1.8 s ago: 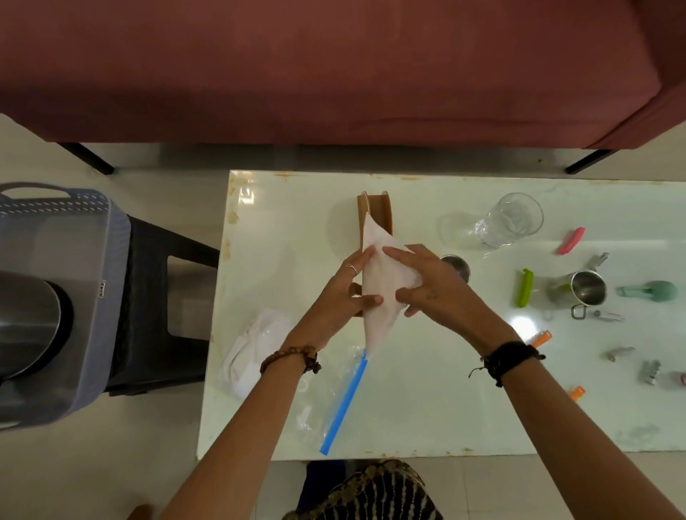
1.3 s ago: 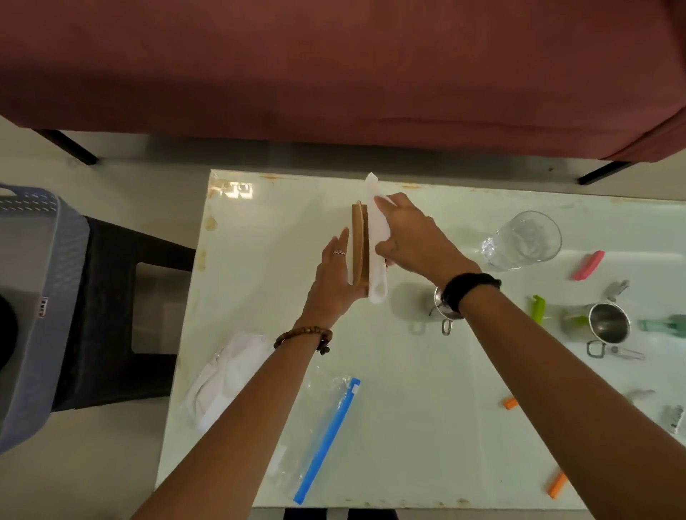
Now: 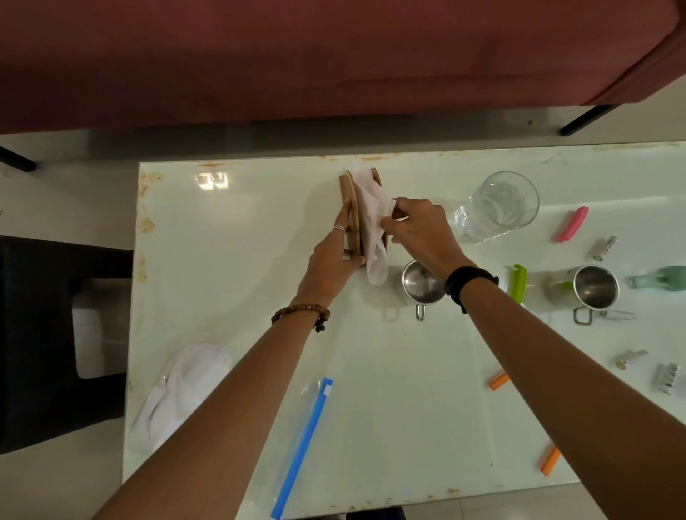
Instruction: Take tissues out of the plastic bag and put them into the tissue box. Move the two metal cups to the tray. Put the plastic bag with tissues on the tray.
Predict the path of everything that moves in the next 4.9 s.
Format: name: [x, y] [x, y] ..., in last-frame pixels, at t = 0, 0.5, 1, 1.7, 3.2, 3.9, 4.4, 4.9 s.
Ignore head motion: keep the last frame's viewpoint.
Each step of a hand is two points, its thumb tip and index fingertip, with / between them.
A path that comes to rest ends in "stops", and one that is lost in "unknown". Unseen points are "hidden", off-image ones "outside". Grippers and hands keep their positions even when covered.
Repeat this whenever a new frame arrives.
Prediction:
small steel cup: [422, 282] [422, 282] [422, 282] [420, 276] outside outside outside outside
small steel cup: [593, 287] [593, 287] [593, 287] [590, 282] outside outside outside outside
left hand: [368, 256]/[348, 198] [367, 263]/[331, 212] [447, 313]/[422, 306] [422, 294]/[435, 300] outside unknown
right hand: [384, 220]/[383, 223] [404, 219]/[405, 207] [571, 323]/[565, 320] [577, 298]/[579, 309] outside outside outside [329, 420]/[317, 415]

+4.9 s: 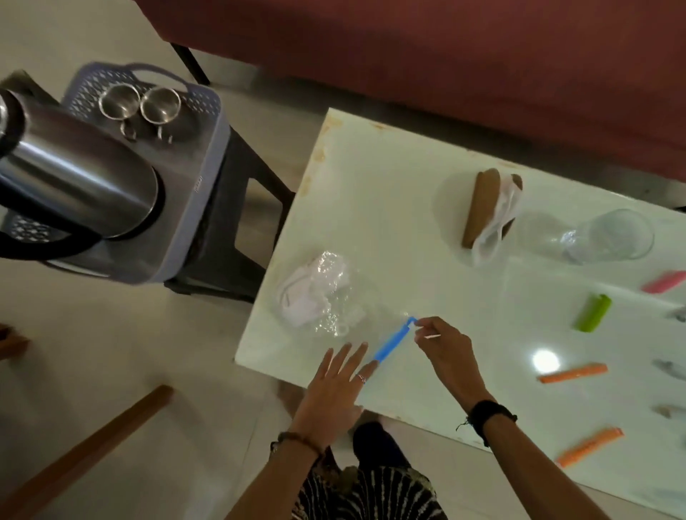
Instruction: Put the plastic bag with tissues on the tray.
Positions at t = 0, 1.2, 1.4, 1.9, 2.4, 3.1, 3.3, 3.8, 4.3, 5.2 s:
clear zip bag with tissues: [341, 309] [440, 252] [430, 277] [421, 228] [397, 238] [355, 192] [271, 140] [70, 75] [122, 96] [153, 111]
left hand: [365, 397]/[377, 350] [410, 217]/[417, 210] [429, 212]/[440, 208] [386, 169]/[399, 169] [321, 162]/[328, 160] [277, 116]/[277, 109] [170, 57]/[162, 49] outside [23, 95]/[17, 59] [88, 123]/[88, 129]
right hand: [420, 338]/[412, 331] [446, 243]/[446, 223] [429, 236]/[439, 213] [457, 207]/[465, 203] [501, 239]/[508, 230] [418, 168]/[405, 164] [312, 109]/[296, 110] [54, 36]/[59, 42] [119, 130]/[134, 108] [142, 129]/[161, 135]

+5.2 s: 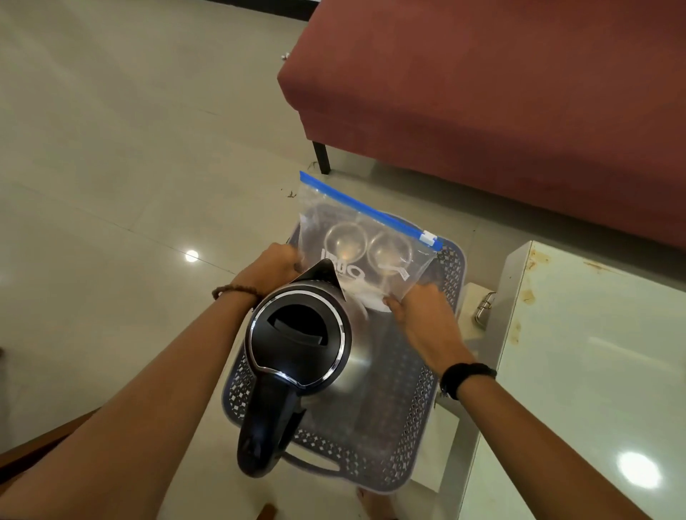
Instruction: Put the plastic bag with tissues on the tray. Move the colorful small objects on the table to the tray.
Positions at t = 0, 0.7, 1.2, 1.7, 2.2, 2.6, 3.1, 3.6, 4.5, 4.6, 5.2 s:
orange bag clip: outside outside outside outside outside outside outside [450, 401] [395, 397] stops
orange bag clip: outside outside outside outside outside outside outside [510, 438] [412, 383] stops
left hand: [304, 265]/[295, 266] [301, 274]/[306, 258] [492, 337]/[492, 317] outside outside outside outside [463, 431]/[468, 440] [600, 486]/[602, 474] outside outside
right hand: [387, 292]/[395, 292] [389, 308]/[396, 304] [493, 358]/[497, 340] outside outside outside outside [515, 427]/[546, 423] [663, 487]/[669, 494] outside outside

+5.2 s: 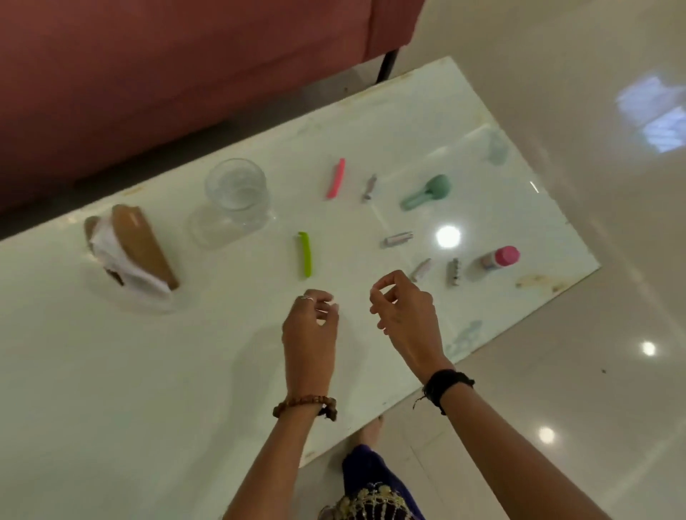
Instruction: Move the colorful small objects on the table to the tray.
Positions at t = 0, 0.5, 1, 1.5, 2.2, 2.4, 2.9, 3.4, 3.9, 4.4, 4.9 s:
green bag clip: [305, 254] [307, 247] [283, 256] outside outside hidden hidden hidden hidden hidden hidden
pink bag clip: [337, 178] [337, 178] [313, 214] outside outside outside hidden hidden hidden hidden hidden
small bottle with pink cap: [502, 257] [502, 257] [502, 257] [502, 257] [502, 257] [502, 257] [502, 257] [502, 257] [502, 257] [504, 243] [504, 231]
left hand: [332, 304]/[333, 298] [314, 259]/[303, 246] [287, 264]/[282, 256] outside outside outside [127, 452]/[132, 451] [440, 284]/[449, 281] [438, 207]/[430, 182] [426, 203]/[421, 191] [441, 210]/[422, 201]
right hand: [374, 291]/[373, 293] [343, 198]/[350, 201] [313, 220]/[315, 231] outside outside outside [170, 413]/[170, 437] [505, 269]/[496, 280] [501, 248]/[523, 245] [502, 237]/[517, 235] [498, 227]/[515, 223]

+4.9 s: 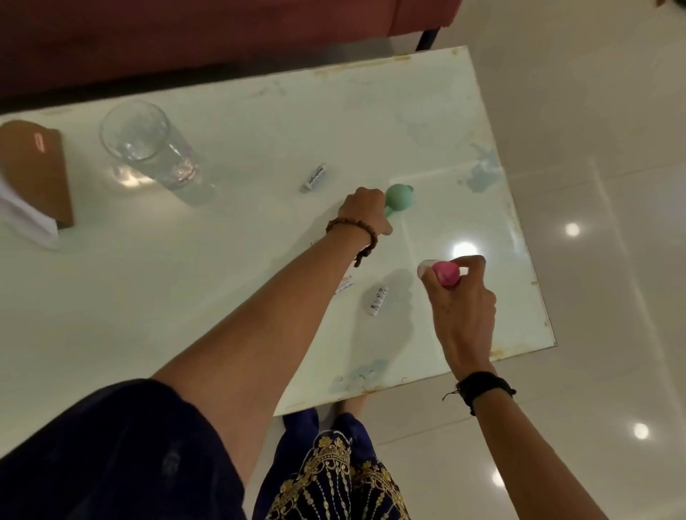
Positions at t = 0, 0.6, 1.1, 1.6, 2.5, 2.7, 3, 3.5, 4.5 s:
mint green plastic scoop: [397, 199] [150, 268] outside outside outside outside stops
small bottle with pink cap: [441, 272] [204, 294] outside outside outside outside stops
white battery: [344, 285] [344, 285] [344, 285] [344, 285] [344, 285] [344, 285] [344, 285] [344, 285] [329, 286]
left hand: [386, 226]/[372, 209] [136, 312]/[128, 299] outside outside outside outside outside [45, 424]/[59, 408] [328, 288]/[322, 288]
right hand: [427, 266]/[450, 267] [164, 308]/[185, 295] outside outside outside outside outside [159, 372]/[161, 362] [368, 300]/[373, 313]

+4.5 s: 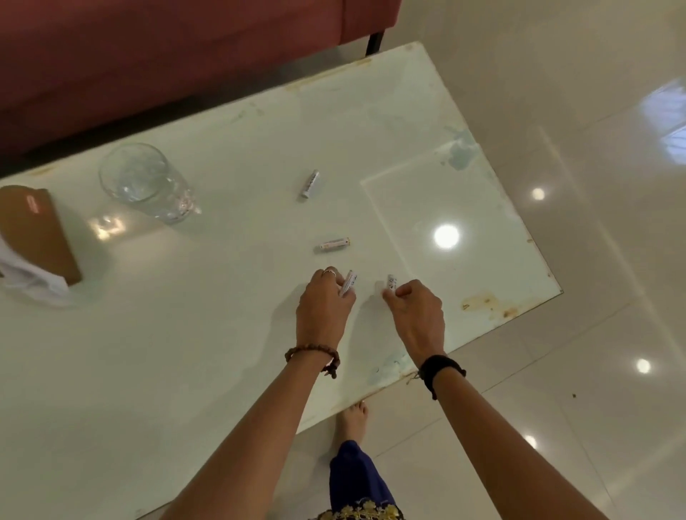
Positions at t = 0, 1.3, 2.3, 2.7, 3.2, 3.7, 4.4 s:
white battery: [348, 283] outside hidden hidden hidden hidden hidden
white battery: [391, 284] outside hidden hidden hidden hidden hidden
white battery: [310, 184] [310, 184] [310, 184] [310, 184] [303, 221] outside outside
white battery: [334, 244] [334, 244] [334, 244] [334, 244] [338, 257] [40, 418] outside
left hand: [349, 285]/[343, 287] outside [85, 386]/[91, 383] [305, 230]/[299, 210] [299, 230]/[307, 228] outside outside
right hand: [387, 289]/[395, 299] outside [108, 359]/[107, 374] [339, 239]/[338, 268] [337, 255]/[336, 274] [44, 398]/[45, 420] outside

